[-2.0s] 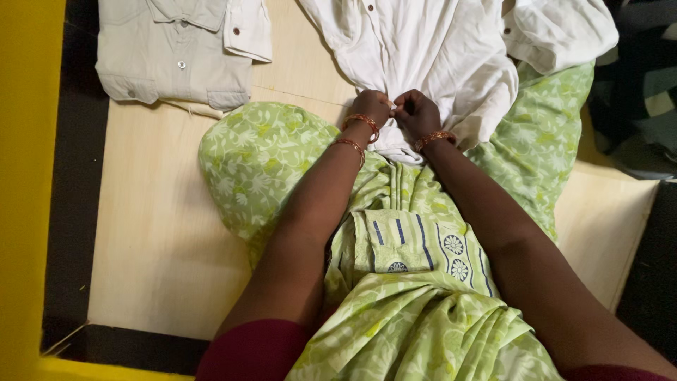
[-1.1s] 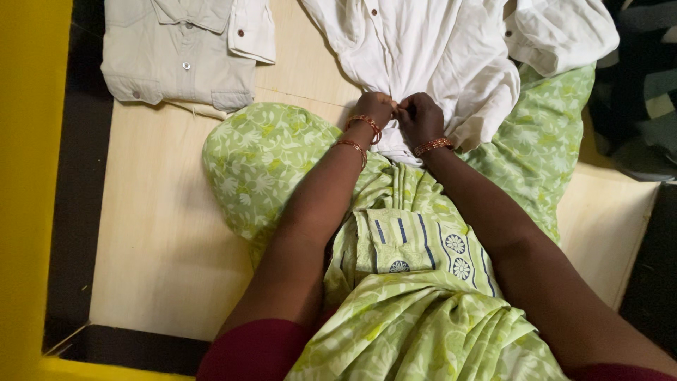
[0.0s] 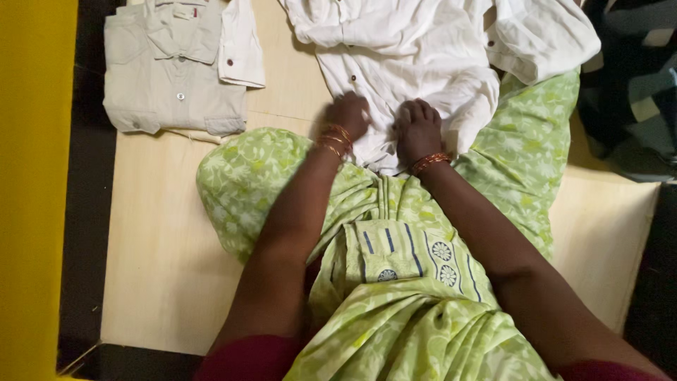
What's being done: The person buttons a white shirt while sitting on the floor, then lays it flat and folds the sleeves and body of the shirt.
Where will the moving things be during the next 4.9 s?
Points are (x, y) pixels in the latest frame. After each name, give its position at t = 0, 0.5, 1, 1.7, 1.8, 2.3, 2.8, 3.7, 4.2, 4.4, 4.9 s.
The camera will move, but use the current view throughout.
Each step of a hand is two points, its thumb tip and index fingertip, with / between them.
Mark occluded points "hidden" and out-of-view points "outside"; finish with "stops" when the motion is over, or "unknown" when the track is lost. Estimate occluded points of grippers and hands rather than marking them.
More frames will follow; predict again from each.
white button-up shirt: (410, 55) (395, 50) (393, 49) (385, 47) (386, 48) (392, 46) (391, 48) (407, 41) (402, 40) (403, 40) (400, 45)
left hand: (371, 120)/(366, 112) (378, 139)/(374, 137) (388, 188)/(382, 184) (408, 207)/(395, 196) (401, 192)/(385, 193) (348, 98)/(350, 96) (349, 108)/(343, 107) (356, 95)/(352, 96) (355, 92)/(354, 96) (359, 95)/(356, 100) (361, 86)/(360, 95)
right hand: (396, 125)/(397, 116) (408, 123)/(405, 114) (392, 124)/(401, 108) (376, 143)/(376, 144) (372, 144)/(373, 142) (362, 114)/(365, 113) (361, 116)/(367, 111) (369, 99)/(367, 97) (374, 94)/(370, 97) (368, 99)/(369, 98) (371, 93)/(370, 93)

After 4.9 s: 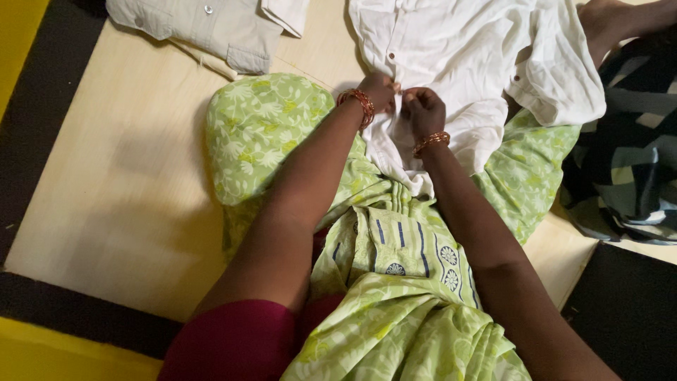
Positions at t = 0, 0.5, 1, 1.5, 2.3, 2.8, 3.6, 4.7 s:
white button-up shirt: (450, 58) (446, 59) (439, 66) (439, 65) (421, 70) (422, 68) (423, 65) (432, 64)
left hand: (398, 85)/(393, 94) (395, 90)/(389, 74) (374, 124)/(366, 93) (388, 123)/(395, 117) (381, 123)/(378, 117) (379, 123)/(373, 118) (378, 113)/(376, 102) (377, 114)/(374, 101)
right hand: (407, 95)/(406, 94) (399, 138)/(401, 118) (415, 118)/(416, 120) (404, 117)/(402, 120) (389, 120)/(387, 119) (390, 123)/(386, 119) (393, 118)/(391, 118) (398, 142)/(405, 127)

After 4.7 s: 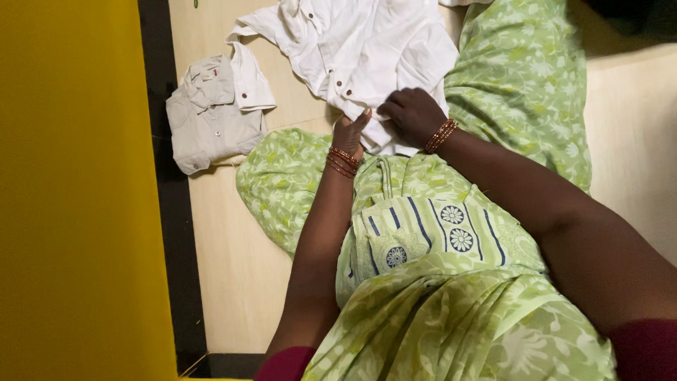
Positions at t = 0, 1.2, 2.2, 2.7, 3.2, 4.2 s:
white button-up shirt: (370, 44) (369, 51) (367, 53) (367, 54) (354, 54) (384, 77)
left hand: (369, 112)/(364, 104) (377, 120)/(370, 107) (380, 120)/(370, 109) (362, 107)/(356, 96) (313, 124)/(325, 94) (424, 231)/(442, 198)
right hand: (387, 127)/(380, 113) (392, 100)/(390, 110) (387, 123)/(392, 120) (400, 87)/(400, 86) (408, 57)/(445, 5) (350, 115)/(347, 103)

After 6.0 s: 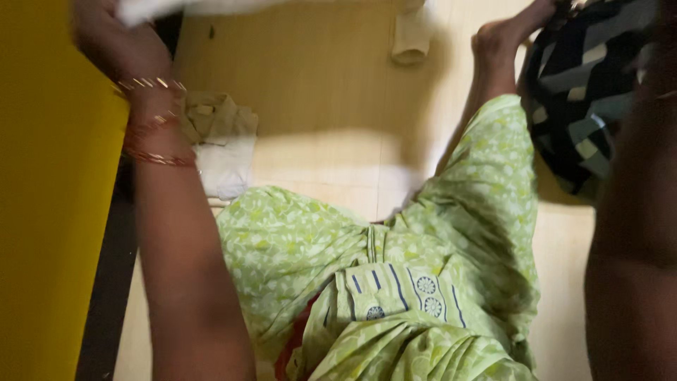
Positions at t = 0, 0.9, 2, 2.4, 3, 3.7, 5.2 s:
white button-up shirt: (249, 5) (328, 93) (345, 106) (339, 105) (363, 92) (363, 87) (376, 70)
right hand: (514, 24)/(527, 23) (351, 156)/(352, 123) (362, 178)/(383, 148) (390, 131)/(413, 117) (445, 129)/(471, 96) (489, 90)/(490, 87) (431, 63)/(451, 37)

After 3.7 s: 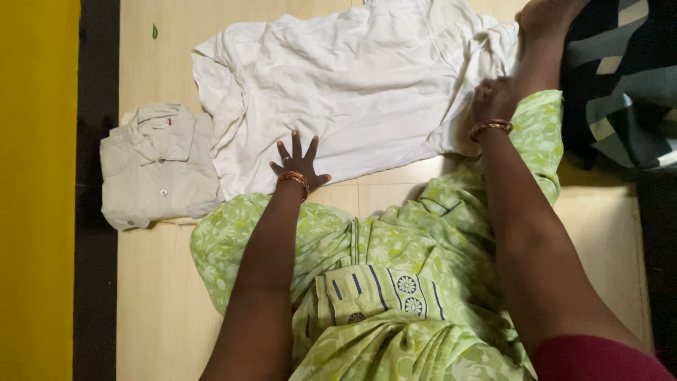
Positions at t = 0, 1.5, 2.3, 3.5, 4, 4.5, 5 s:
white button-up shirt: (354, 97) (365, 81) (367, 89) (355, 85) (353, 85) (349, 71) (359, 69)
left hand: (330, 179)/(316, 136) (327, 108)/(314, 91) (217, 49)/(215, 57) (297, 57)/(272, 37) (297, 57)/(273, 38) (300, 53)/(276, 32) (302, 51)/(277, 27)
right hand: (481, 90)/(483, 87) (419, 68)/(437, 42) (422, 68)/(441, 43) (430, 22)/(439, 4) outside outside (455, 2)/outside

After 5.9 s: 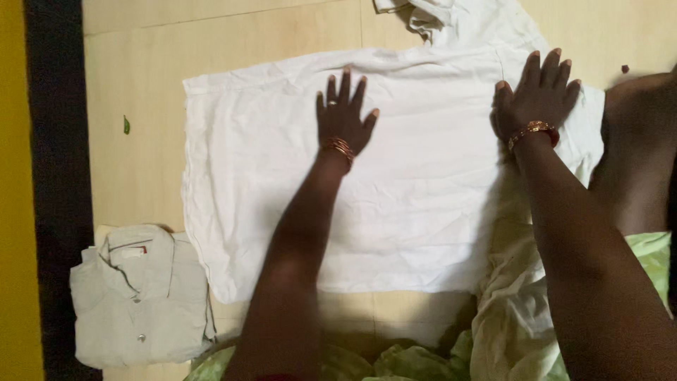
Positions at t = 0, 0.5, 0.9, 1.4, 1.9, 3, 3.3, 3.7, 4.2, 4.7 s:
white button-up shirt: (386, 164) (386, 167) (374, 164) (369, 179) (360, 213) (360, 220) (348, 220) (355, 228) (353, 222) (363, 241)
left hand: (377, 113)/(363, 78) (238, 104)/(204, 82) (288, 172)/(252, 148) (267, 184)/(237, 161) (277, 315)/(250, 277) (192, 291)/(158, 271) (148, 298)/(124, 287) (166, 289)/(149, 290) (175, 305)/(141, 295) (216, 299)/(180, 295)
right hand: (501, 85)/(539, 53) (503, 86)/(540, 51) (499, 79)/(540, 44) (417, 235)/(433, 198) (439, 279)/(472, 238) (440, 311)/(477, 266) (445, 308)/(486, 264) (446, 311)/(488, 266) (449, 304)/(488, 256) (451, 328)/(481, 279)

